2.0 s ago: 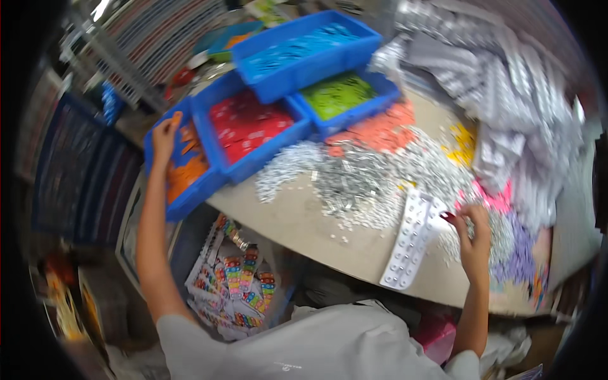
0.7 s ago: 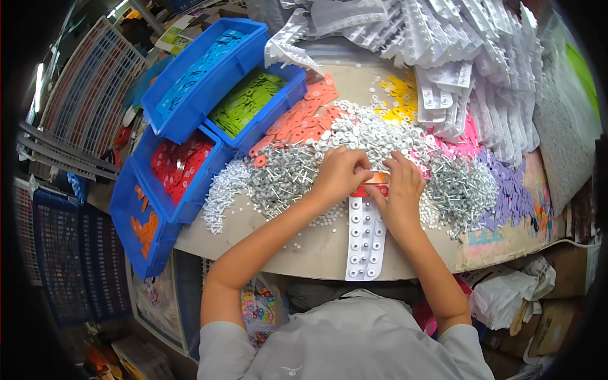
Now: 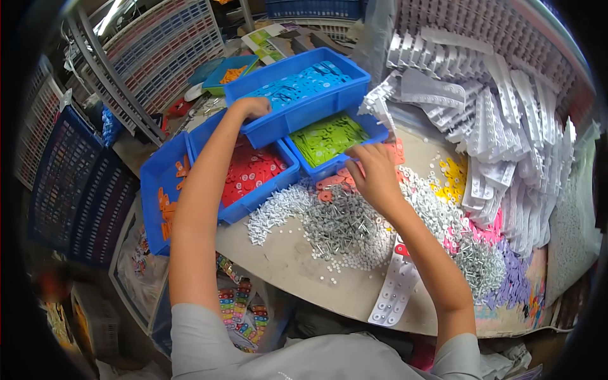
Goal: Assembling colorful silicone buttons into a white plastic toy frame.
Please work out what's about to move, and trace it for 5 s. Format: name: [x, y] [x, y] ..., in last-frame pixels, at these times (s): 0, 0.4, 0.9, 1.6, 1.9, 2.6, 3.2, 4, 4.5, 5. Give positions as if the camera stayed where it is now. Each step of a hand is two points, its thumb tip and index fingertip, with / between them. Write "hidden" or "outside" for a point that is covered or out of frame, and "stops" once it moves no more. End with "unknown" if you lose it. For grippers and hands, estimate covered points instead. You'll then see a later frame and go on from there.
blue xylophone bar: hidden hidden hidden [269, 79] [271, 74] [288, 82] [412, 264] stops
green xylophone bar: hidden hidden hidden hidden hidden [399, 206] [454, 292] [431, 281] [407, 271] [407, 273]
left hand: [266, 118]/[265, 115] [276, 109]/[273, 112] [274, 87]/[273, 91] [269, 81]/[268, 76] [270, 81]/[269, 76] [281, 86]/[283, 88] [397, 259]/[394, 257] [393, 257]/[391, 247] [382, 291]/[391, 272] [385, 294]/[393, 271]
right hand: [349, 165]/[350, 157] [315, 163]/[327, 148] [326, 148]/[330, 142] [328, 143]/[330, 139] [330, 142]/[331, 140] [410, 210]/[407, 205] [451, 292]/[442, 294] [435, 285]/[432, 284] [409, 273]/[412, 271] [412, 277]/[420, 279]

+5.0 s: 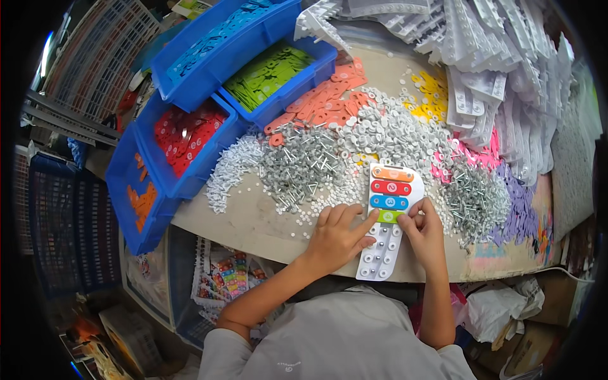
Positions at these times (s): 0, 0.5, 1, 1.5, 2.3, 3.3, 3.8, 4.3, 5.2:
salmon xylophone bar: hidden hidden hidden [377, 211] [385, 230] stops
yellow xylophone bar: hidden hidden hidden hidden [424, 239] [381, 252] [381, 244] stops
left hand: [371, 241]/[376, 213] [297, 107]/[296, 109] [326, 118]/[329, 116] [374, 224]/[372, 205] [375, 228]/[369, 226] [368, 242]/[360, 241] [365, 241]/[357, 235] [357, 237]/[354, 235] [389, 257]/[390, 261]
right hand: [402, 217]/[411, 218] [426, 173]/[429, 180] [425, 106]/[423, 105] [424, 103]/[425, 102] [434, 235]/[434, 235] [389, 257]/[391, 251] [395, 245]/[402, 246] [440, 176]/[442, 171] [416, 265]/[419, 266]

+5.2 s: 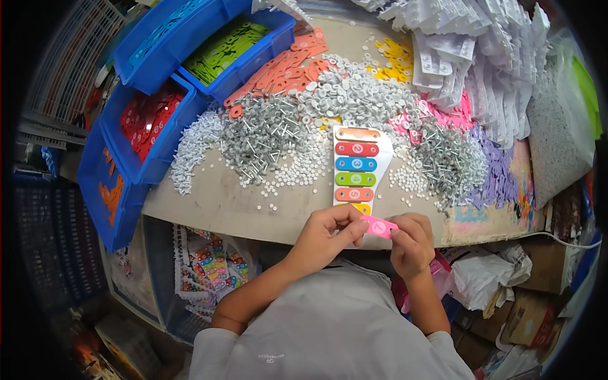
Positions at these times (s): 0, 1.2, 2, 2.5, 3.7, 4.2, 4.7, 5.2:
pink xylophone bar: [379, 227] [351, 236] [351, 225] stops
left hand: [362, 223]/[363, 228] [336, 229]/[327, 198] [335, 227]/[321, 191] [332, 251]/[324, 210] [328, 236]/[325, 209] [341, 235]/[337, 207] [230, 176]/[228, 170] [200, 162]/[199, 161]
right hand: [392, 231]/[395, 231] [364, 234]/[368, 235] [375, 222]/[383, 227] [489, 200]/[490, 202] [360, 242]/[369, 242] [368, 235]/[378, 234] [389, 222]/[390, 230] [424, 215]/[424, 216]

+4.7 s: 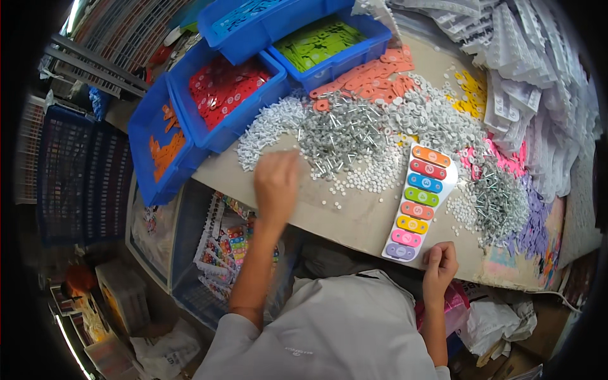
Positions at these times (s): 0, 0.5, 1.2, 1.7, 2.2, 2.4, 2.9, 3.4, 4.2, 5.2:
left hand: [302, 163]/[301, 157] [273, 141]/[271, 140] [372, 176]/[375, 170] [416, 146]/[417, 148] [423, 150]/[409, 152] [427, 151]/[412, 160] [417, 151]/[406, 147] [290, 132]/[288, 127] [369, 172]/[373, 168] [417, 162]/[403, 152]
right hand: [436, 247]/[433, 255] [468, 248]/[467, 248] [499, 233]/[499, 233] [452, 159]/[448, 160] [445, 160]/[453, 170] [444, 160]/[450, 175] [457, 163]/[462, 171] [504, 248]/[506, 247] [513, 239]/[512, 241] [445, 170]/[462, 166]

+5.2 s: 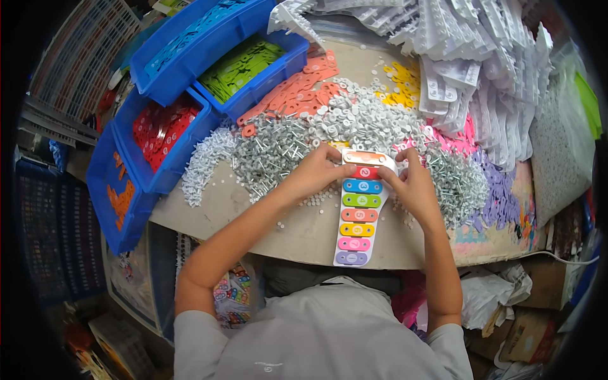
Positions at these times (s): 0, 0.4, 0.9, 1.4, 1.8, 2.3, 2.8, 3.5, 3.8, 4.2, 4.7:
left hand: [353, 166]/[339, 158] [362, 170]/[348, 166] [329, 174]/[323, 164] [224, 153]/[222, 151] [220, 154]/[217, 159] [300, 206]/[295, 206] [320, 200]/[325, 198] [352, 181]/[349, 178] [356, 181]/[342, 168] [362, 185]/[352, 164] [320, 171]/[316, 157]
right hand: [383, 168]/[402, 159] [379, 171]/[389, 168] [440, 182]/[444, 180] [479, 225]/[483, 222] [479, 230]/[481, 227] [470, 230]/[470, 230] [469, 226]/[469, 228] [386, 186]/[391, 191] [387, 183]/[399, 179] [382, 184]/[395, 164] [428, 188]/[435, 182]

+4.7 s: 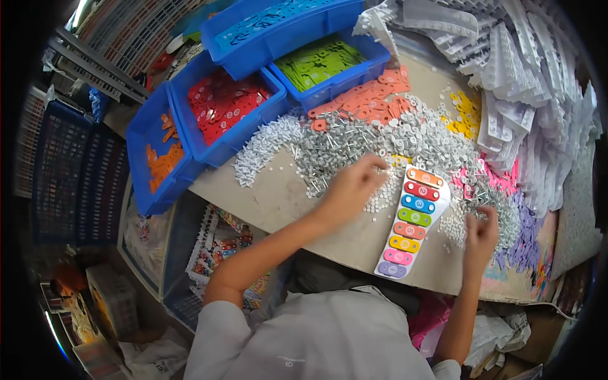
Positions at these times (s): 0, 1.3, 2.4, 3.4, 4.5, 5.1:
left hand: [380, 179]/[377, 166] [285, 154]/[282, 147] [378, 189]/[380, 190] [411, 212]/[404, 204] [282, 142]/[282, 134] [276, 138]/[274, 132]
right hand: [470, 216]/[476, 212] [437, 235]/[436, 239] [428, 218]/[427, 228] [425, 216]/[421, 222] [444, 246]/[445, 249] [492, 259]/[492, 260]

